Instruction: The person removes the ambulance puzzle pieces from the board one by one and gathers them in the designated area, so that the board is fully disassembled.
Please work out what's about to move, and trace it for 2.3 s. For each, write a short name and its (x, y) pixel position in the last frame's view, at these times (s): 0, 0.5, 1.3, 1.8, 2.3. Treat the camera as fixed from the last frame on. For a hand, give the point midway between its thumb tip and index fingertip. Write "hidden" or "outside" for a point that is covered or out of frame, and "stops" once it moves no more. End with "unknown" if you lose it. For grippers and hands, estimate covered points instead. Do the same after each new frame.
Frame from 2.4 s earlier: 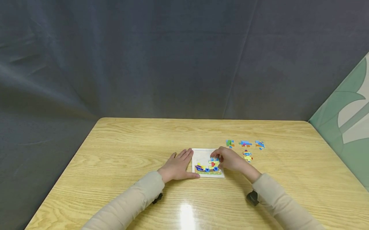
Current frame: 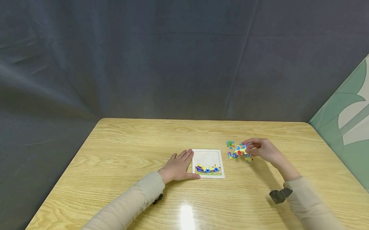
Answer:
puzzle piece with red cross: (241, 150) (256, 152) (263, 156) (262, 157) hidden
right hand: (248, 148) (264, 150) (271, 155) (271, 156) unknown

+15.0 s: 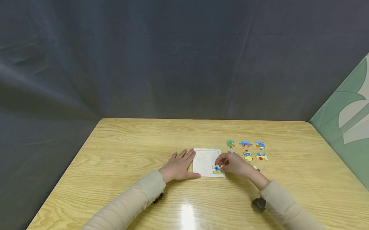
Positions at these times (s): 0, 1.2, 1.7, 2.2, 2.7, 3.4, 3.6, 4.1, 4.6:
puzzle corner piece with blue wheel: hidden (217, 168) (219, 165) (238, 158) (257, 157) (267, 165) (268, 167) (268, 169) hidden

